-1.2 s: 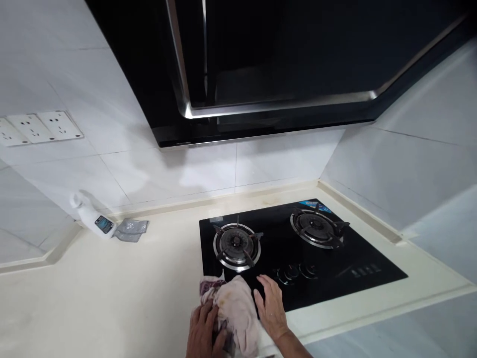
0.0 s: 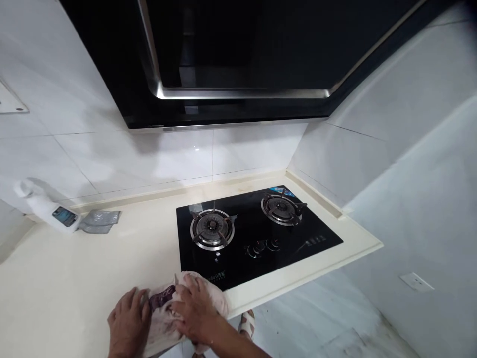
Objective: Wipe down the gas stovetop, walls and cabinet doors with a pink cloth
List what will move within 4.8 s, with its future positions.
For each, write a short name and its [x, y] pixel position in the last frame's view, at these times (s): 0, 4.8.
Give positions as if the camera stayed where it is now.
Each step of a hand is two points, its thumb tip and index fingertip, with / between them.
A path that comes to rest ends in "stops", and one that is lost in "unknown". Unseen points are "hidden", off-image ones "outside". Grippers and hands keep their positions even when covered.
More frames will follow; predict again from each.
pink cloth: [175, 306] [254, 193]
right hand: [175, 322]/[175, 303] [252, 197]/[253, 195]

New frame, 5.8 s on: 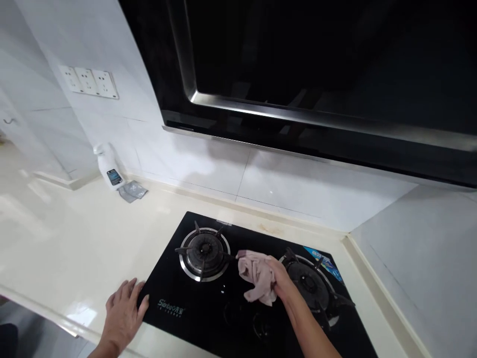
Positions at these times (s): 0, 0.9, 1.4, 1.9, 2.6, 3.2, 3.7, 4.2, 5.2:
pink cloth: [258, 275] [259, 265] [236, 239] [259, 263] [233, 293] [257, 292] [255, 278] [295, 327] outside
right hand: [267, 256]/[255, 256] [265, 258]/[257, 249] [234, 239]/[231, 229] [255, 259]/[252, 246] [225, 306]/[221, 293] [252, 302]/[247, 293] [250, 279]/[248, 269] [299, 331]/[291, 316] outside

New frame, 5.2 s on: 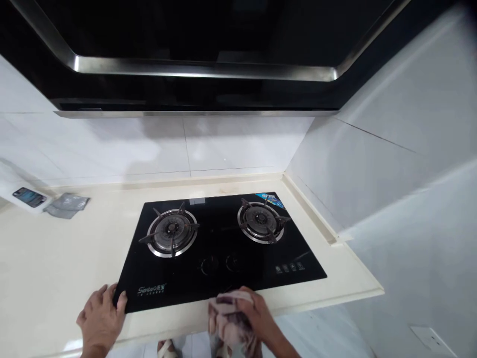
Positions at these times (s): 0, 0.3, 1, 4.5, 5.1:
pink cloth: [233, 322] [228, 290] [221, 240] [264, 259] [235, 288]

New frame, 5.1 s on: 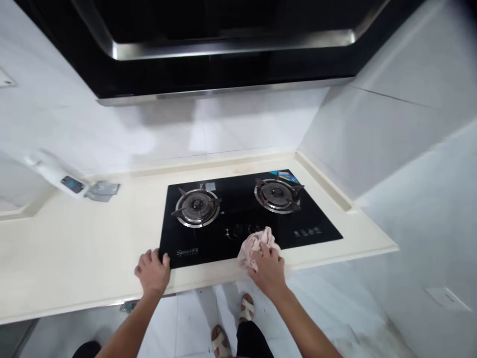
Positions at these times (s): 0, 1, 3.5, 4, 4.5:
pink cloth: [258, 249] [223, 227] hidden hidden [187, 253]
white spray bottle: [61, 176] [61, 176] [61, 176] [62, 184] [44, 242]
left hand: [163, 254]/[157, 251] [163, 258]/[158, 253] [58, 205]/[45, 205] [72, 187]/[64, 188] [62, 246]/[57, 244]
right hand: [250, 268]/[251, 255] [229, 219]/[232, 212] unknown

